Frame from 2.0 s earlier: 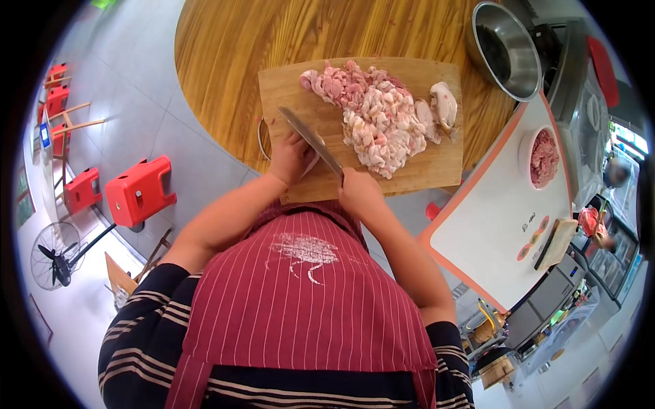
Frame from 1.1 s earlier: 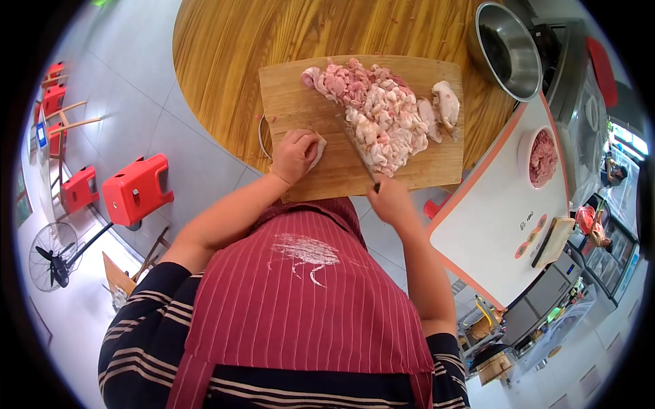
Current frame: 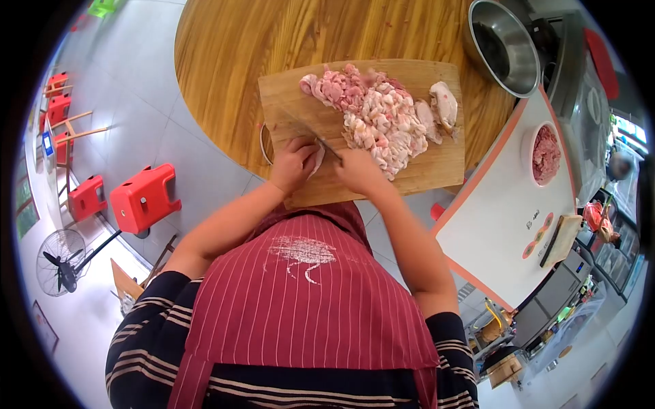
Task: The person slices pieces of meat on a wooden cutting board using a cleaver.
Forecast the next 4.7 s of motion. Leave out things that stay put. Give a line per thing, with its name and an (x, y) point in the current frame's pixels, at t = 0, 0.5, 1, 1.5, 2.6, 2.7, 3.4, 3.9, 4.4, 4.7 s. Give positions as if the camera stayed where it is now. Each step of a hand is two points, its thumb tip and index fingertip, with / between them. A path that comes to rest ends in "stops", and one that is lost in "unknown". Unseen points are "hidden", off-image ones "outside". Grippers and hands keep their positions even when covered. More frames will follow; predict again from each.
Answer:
steel cleaver: (311, 134) (323, 158) (327, 160) (335, 147) (361, 152) (352, 157) (323, 159) (325, 160) (332, 164) (288, 121)
right hand: (338, 165)/(341, 164) (353, 203)/(357, 197) (354, 200)/(358, 200) (360, 185)/(363, 184) (373, 189)/(376, 185) (363, 193)/(366, 187) (353, 201)/(359, 203) (356, 201)/(358, 202) (357, 206)/(356, 205) (319, 161)/(320, 161)

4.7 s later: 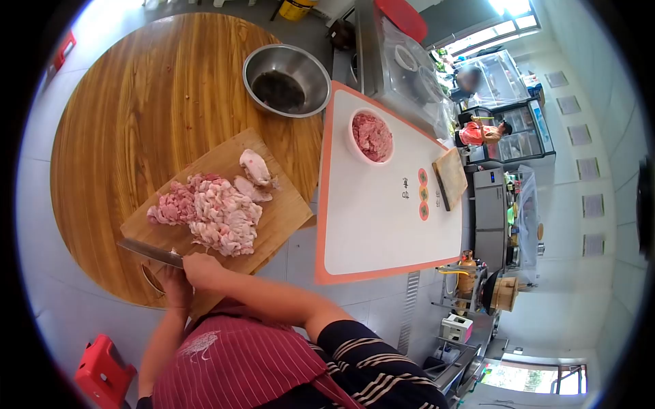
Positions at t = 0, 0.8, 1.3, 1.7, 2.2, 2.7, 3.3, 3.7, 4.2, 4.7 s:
steel cleaver: (154, 253) (176, 268) (179, 263) (199, 269) (207, 235) (179, 264) (157, 254) (209, 235) (177, 266) (174, 261)
right hand: (190, 271)/(193, 271) (215, 286)/(218, 284) (217, 281)/(220, 278) (234, 290)/(236, 287) (236, 262)/(239, 260) (217, 286)/(221, 282) (194, 274)/(198, 271) (237, 265)/(241, 262) (214, 285)/(217, 281) (209, 280)/(211, 278)

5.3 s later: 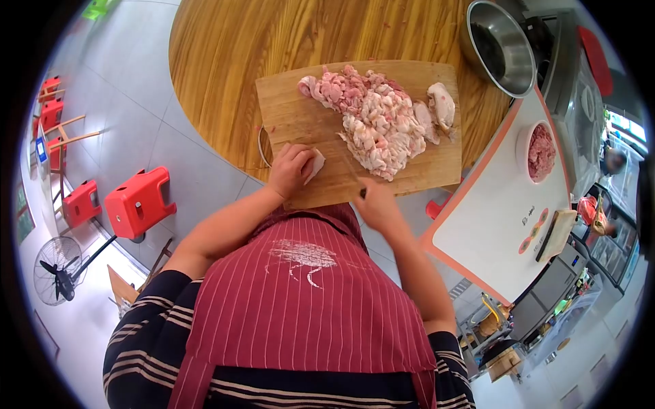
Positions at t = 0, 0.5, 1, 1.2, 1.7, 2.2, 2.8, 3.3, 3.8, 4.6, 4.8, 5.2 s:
steel cleaver: (346, 162) (305, 149) (285, 124) (322, 140) (320, 169) (324, 174) (357, 144) (316, 150) (374, 140) (337, 174) (321, 147) (327, 157)
chunk of pale pork fat: (314, 164) (313, 163) (309, 164) (315, 163) (312, 165) (313, 164) (315, 164) (317, 167) (329, 159) stops
left hand: (312, 162)/(314, 153) (314, 165)/(315, 149) (313, 160)/(314, 151) (312, 162)/(313, 155) (310, 166)/(313, 151) (311, 165)/(313, 150) (308, 165)/(311, 155) (311, 166)/(315, 158) (325, 158)/(327, 150) stops
right hand: (354, 190)/(358, 184) (334, 191)/(337, 188) (318, 164)/(322, 165) (347, 178)/(352, 177) (342, 213)/(348, 207) (345, 212)/(348, 210) (367, 186)/(370, 180) (340, 190)/(345, 188) (381, 193)/(387, 190) (358, 220)/(363, 216) (343, 195)/(347, 192) (347, 201)/(350, 195)

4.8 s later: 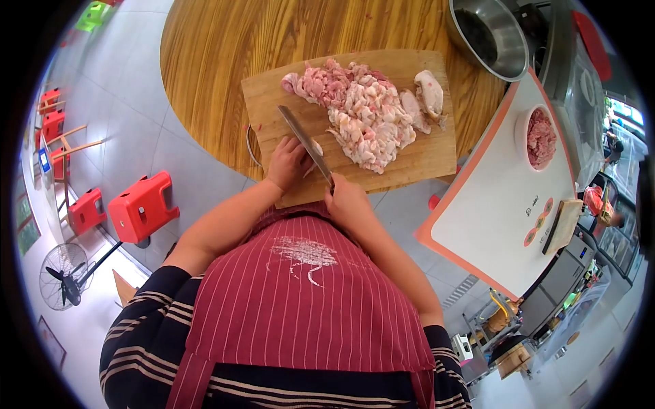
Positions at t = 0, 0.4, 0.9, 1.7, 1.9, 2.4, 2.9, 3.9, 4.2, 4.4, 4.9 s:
steel cleaver: (306, 142) (312, 152) (311, 145) (316, 160) (303, 143) (301, 138) (293, 120) (318, 164) (298, 137) (319, 161) (317, 132)
right hand: (330, 190)/(335, 186) (335, 195)/(338, 190) (332, 187)/(334, 181) (337, 204)/(343, 201) (326, 186)/(330, 182) (327, 181)/(332, 178) (317, 157)/(323, 155) (340, 209)/(344, 203) (326, 182)/(330, 176) (343, 206)/(346, 198) (340, 169)/(348, 168)

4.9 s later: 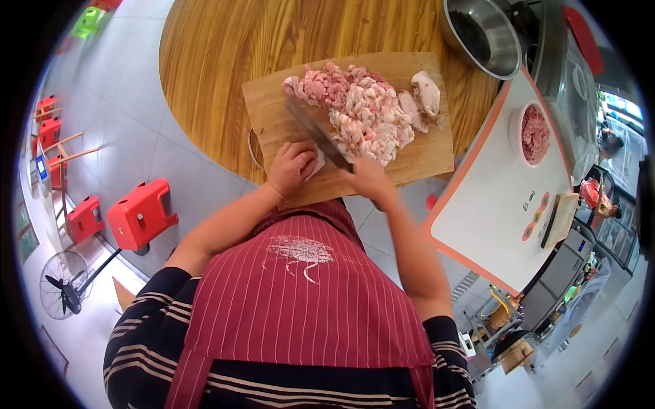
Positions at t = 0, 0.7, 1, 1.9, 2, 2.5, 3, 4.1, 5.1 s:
steel cleaver: (318, 134) (316, 160) (325, 171) (302, 133) (325, 136) (319, 169) (324, 174) (359, 135) (318, 172)
right hand: (342, 170)/(349, 168) (337, 203)/(342, 195) (342, 210)/(345, 206) (326, 167)/(331, 165) (350, 177)/(357, 173) (336, 214)/(343, 204) (343, 216)/(347, 215) (369, 186)/(374, 186) (337, 216)/(343, 213)

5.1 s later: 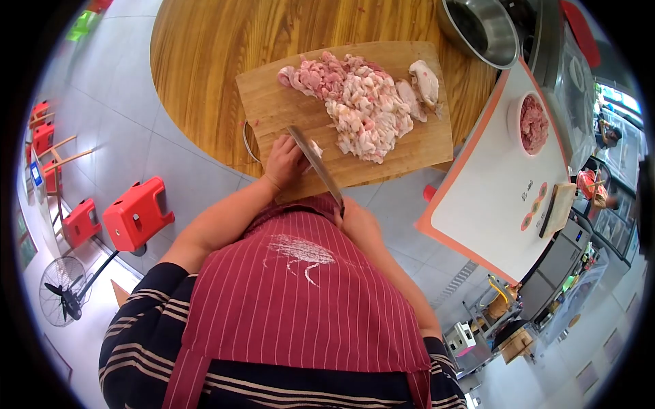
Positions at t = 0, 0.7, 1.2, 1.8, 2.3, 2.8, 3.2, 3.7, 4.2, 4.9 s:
steel cleaver: (316, 164) (297, 130) (292, 126) (330, 166) (300, 144) (293, 132) (312, 155) (302, 140) (354, 133) (354, 137)
right hand: (337, 208)/(343, 205) (324, 176)/(326, 170) (320, 168)/(324, 165) (341, 198)/(347, 183) (325, 188)/(328, 182) (318, 176)/(323, 172) (332, 195)/(334, 191) (325, 183)/(327, 179) (370, 183)/(373, 181) (362, 184)/(364, 181)

